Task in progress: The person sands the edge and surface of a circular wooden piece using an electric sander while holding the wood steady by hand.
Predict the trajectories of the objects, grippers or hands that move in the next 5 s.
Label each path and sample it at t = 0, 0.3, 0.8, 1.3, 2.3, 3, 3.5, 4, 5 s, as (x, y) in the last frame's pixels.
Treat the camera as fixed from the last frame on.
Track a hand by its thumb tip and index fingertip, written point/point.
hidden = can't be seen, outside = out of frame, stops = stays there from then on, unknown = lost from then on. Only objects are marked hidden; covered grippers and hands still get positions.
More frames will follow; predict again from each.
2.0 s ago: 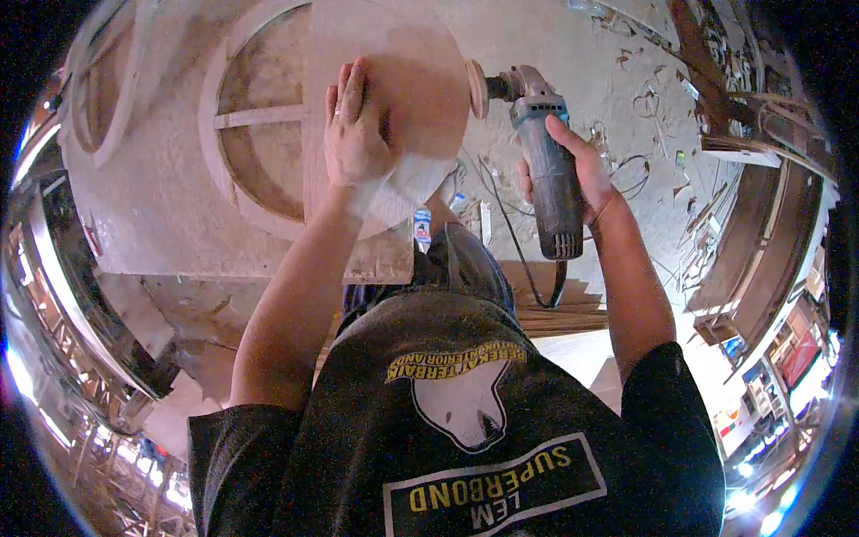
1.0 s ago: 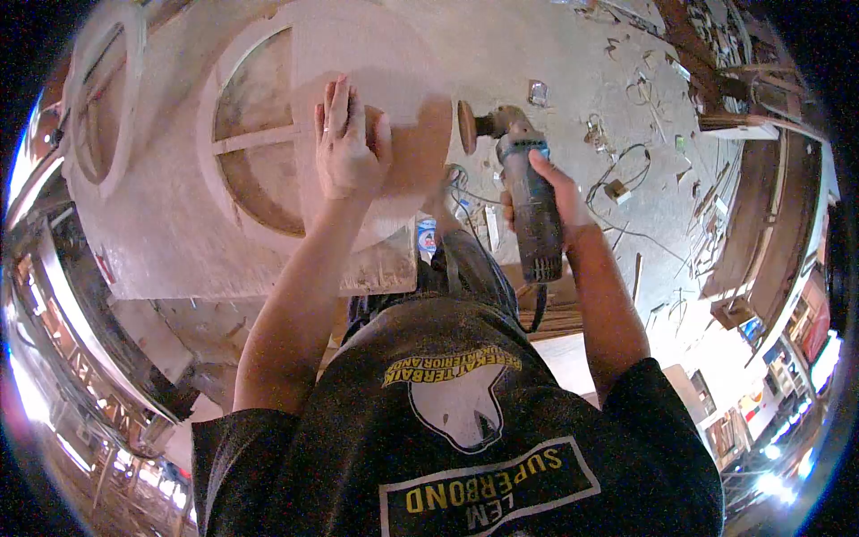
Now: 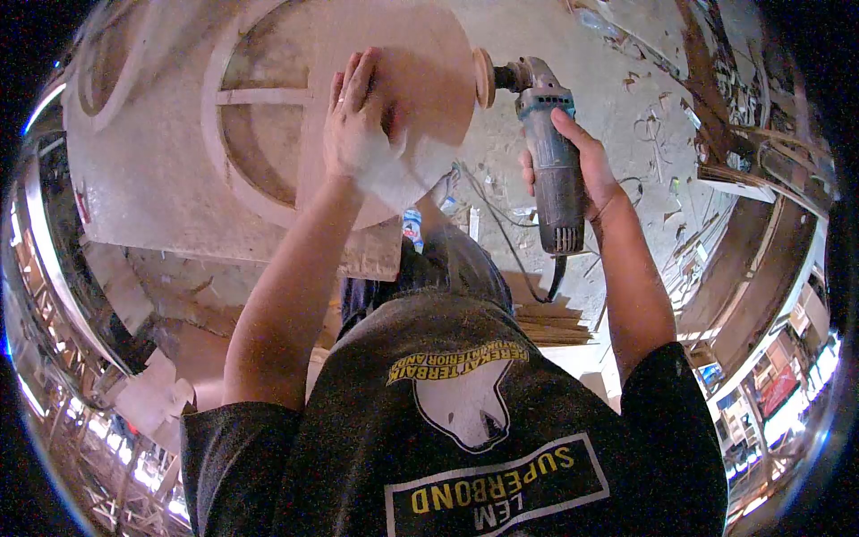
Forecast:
teal and black electric grinder sander: (552, 156) (546, 176) (529, 206) (515, 238) (562, 126) (545, 186) (525, 216) (519, 242) (558, 145)
right hand: (558, 110)/(524, 135) (556, 134)/(519, 154) (543, 166)/(507, 182) (535, 203)/(498, 216) (558, 78)/(529, 107) (553, 141)/(518, 162) (541, 177)/(503, 191) (535, 210)/(502, 223) (559, 99)/(528, 127)

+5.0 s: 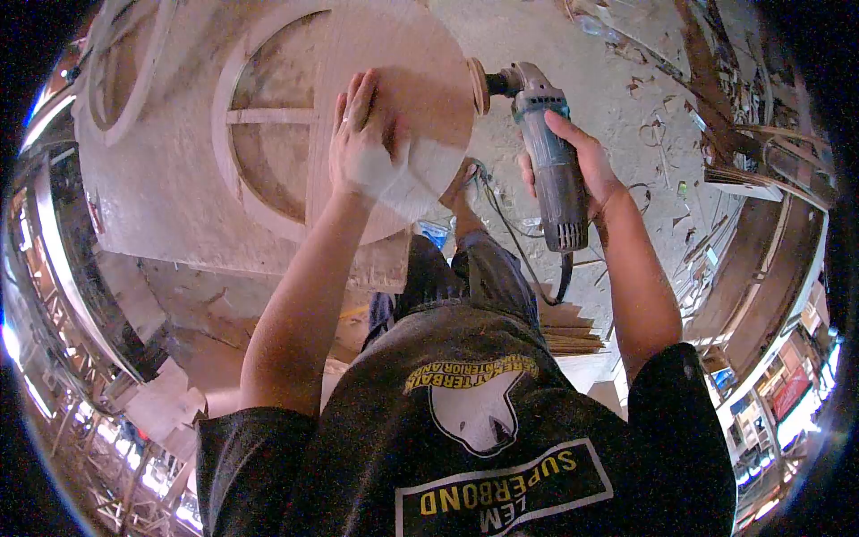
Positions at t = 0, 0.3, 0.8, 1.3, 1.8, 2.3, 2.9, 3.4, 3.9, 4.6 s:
teal and black electric grinder sander: (553, 157) (546, 184) (529, 213) (510, 242) (504, 276) (559, 165) (554, 169) (522, 225) (481, 275) (561, 302)
round wooden frame with half panel: (341, 115) (339, 119) (339, 123) (341, 122) (346, 124) (344, 117) (341, 117) (340, 120) (339, 122) (341, 134)
left hand: (402, 119)/(383, 83) (401, 121)/(387, 85) (399, 122)/(385, 84) (403, 117)/(385, 85) (403, 118)/(381, 85) (399, 119)/(383, 84) (401, 119)/(387, 86) (402, 115)/(384, 84) (404, 118)/(379, 83) (451, 196)/(432, 141)
right hand: (551, 112)/(524, 140) (552, 140)/(521, 164) (539, 175)/(507, 189) (527, 206)/(493, 223) (517, 247)/(490, 263) (562, 116)/(532, 146) (555, 123)/(527, 153) (537, 187)/(500, 200) (503, 244)/(467, 261) (588, 279)/(554, 289)

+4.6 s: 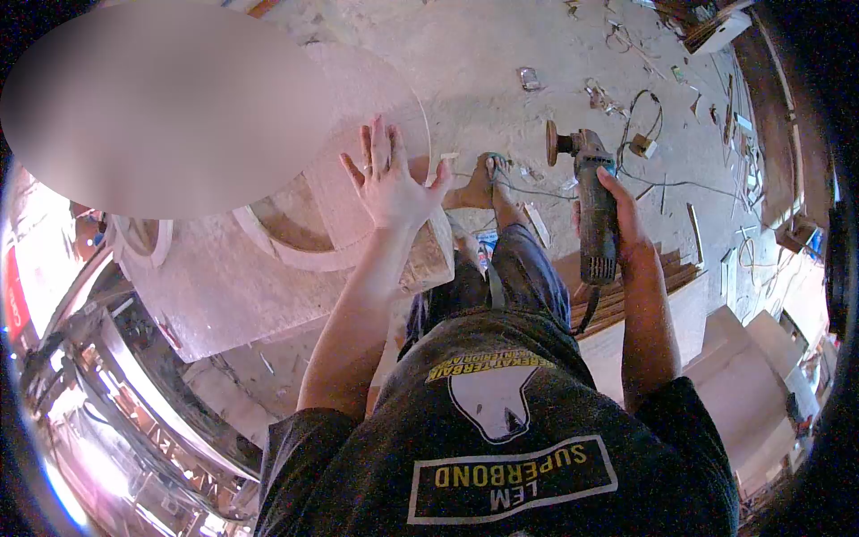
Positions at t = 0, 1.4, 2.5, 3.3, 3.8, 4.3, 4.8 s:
teal and black electric grinder sander: (595, 204) (477, 89) (474, 138) (618, 146) (598, 132) (574, 145) (521, 89)
round wooden frame with half panel: (319, 158) (293, 127) (294, 127) (295, 129) (343, 168) (328, 174) (328, 165)
left hand: (436, 162)/(392, 127) (329, 112)/(302, 98) (335, 103)/(303, 99) (370, 53)/(315, 45) (446, 212)/(445, 154) (368, 127)/(319, 116) (370, 142)/(331, 128)
right hand: (603, 165)/(581, 197) (458, 42)/(446, 86) (462, 94)/(451, 132) (624, 110)/(606, 138) (597, 91)/(585, 126) (569, 101)/(557, 137) (497, 48)/(496, 93)

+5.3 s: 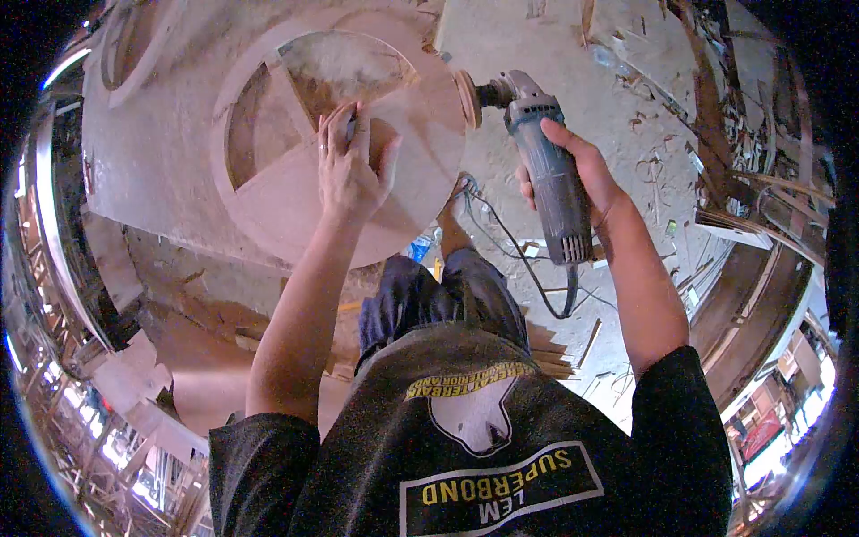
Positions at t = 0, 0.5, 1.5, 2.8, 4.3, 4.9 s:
teal and black electric grinder sander: (550, 166) (524, 242) (553, 140) (543, 141) (534, 153) (575, 108)
round wooden frame with half panel: (336, 134) (335, 142) (325, 137) (367, 57) (400, 51) (400, 37)
left hand: (393, 141)/(361, 104) (394, 142)/(365, 106) (395, 142)/(363, 104) (417, 65)/(394, 35) (451, 47)/(427, 21) (448, 50)/(429, 21)
right hand: (548, 117)/(518, 149) (534, 204)/(501, 224) (544, 88)/(519, 126) (557, 101)/(520, 125) (551, 119)/(516, 139) (582, 73)/(551, 98)

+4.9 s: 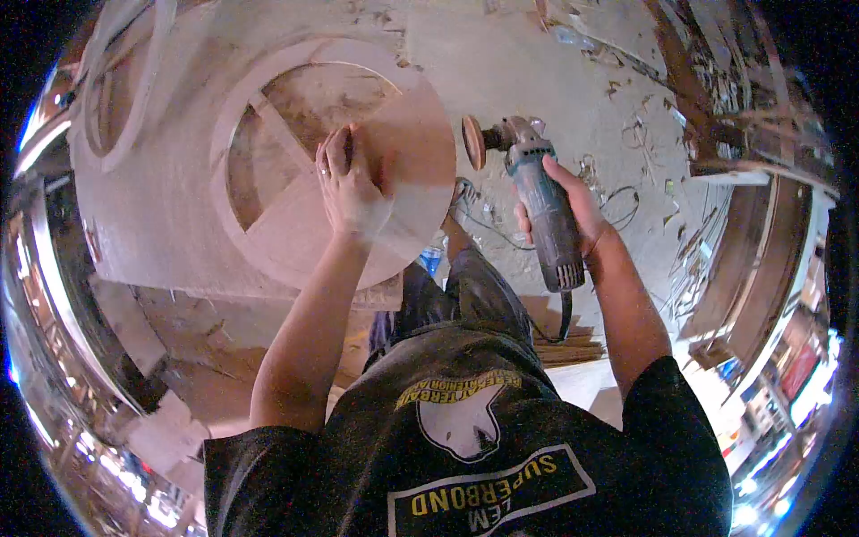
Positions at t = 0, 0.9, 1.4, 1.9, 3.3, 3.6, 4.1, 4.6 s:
teal and black electric grinder sander: (545, 201) (539, 138) (529, 101) (530, 117) (535, 132) (536, 103) (527, 153) (510, 193)
round wooden frame with half panel: (330, 161) (315, 132) (320, 154) (319, 145) (360, 78) (363, 79) (363, 84) (359, 95)
left hand: (388, 157)/(355, 127) (374, 130)/(341, 99) (380, 151)/(347, 119) (376, 142)/(345, 108) (408, 71)/(377, 48) (410, 73)/(381, 47) (414, 73)/(384, 50) (417, 74)/(385, 49)
right hand: (550, 155)/(517, 188) (524, 90)/(511, 136) (509, 52)/(496, 98) (511, 70)/(500, 114) (544, 96)/(513, 123) (537, 64)/(515, 95) (533, 114)/(507, 144) (526, 155)/(493, 177)

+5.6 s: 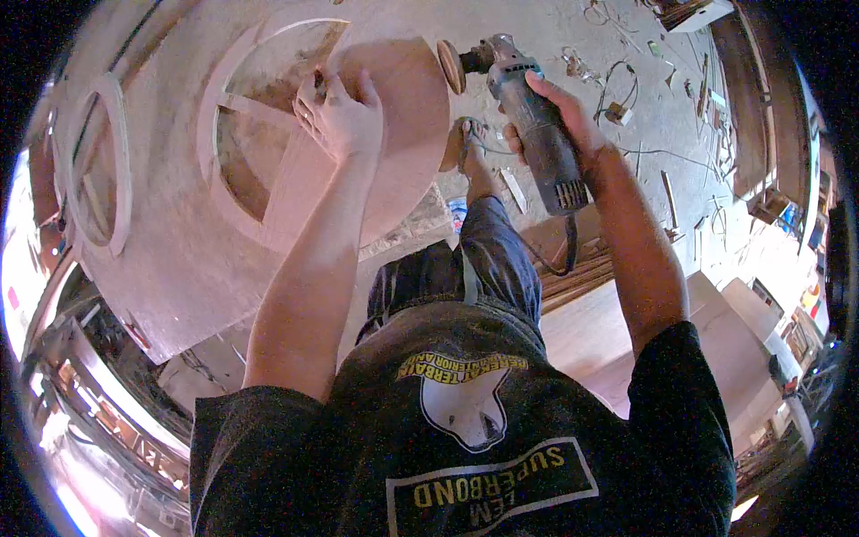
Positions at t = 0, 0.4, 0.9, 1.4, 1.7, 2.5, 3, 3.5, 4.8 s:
teal and black electric grinder sander: (537, 124) (531, 140) (525, 194) (564, 224) (599, 187) (504, 5) (532, 43) (552, 110) (539, 148)
round wooden frame with half panel: (321, 129) (320, 128) (324, 128) (322, 126) (318, 121) (313, 103) (311, 104) (314, 105) (319, 118)
left hand: (366, 74)/(326, 62) (369, 71)/(328, 54) (370, 70)/(330, 55) (383, 70)/(329, 52) (388, 79)/(332, 55) (374, 81)/(330, 61) (372, 83)/(329, 61) (375, 82)/(328, 64) (380, 79)/(330, 65)
right hand: (531, 73)/(503, 111) (524, 93)/(501, 130) (532, 145)/(499, 178) (573, 181)/(545, 210) (611, 147)/(576, 170) outside/(471, 9) (501, 3)/(498, 46) (538, 69)/(523, 110) (535, 103)/(511, 140)

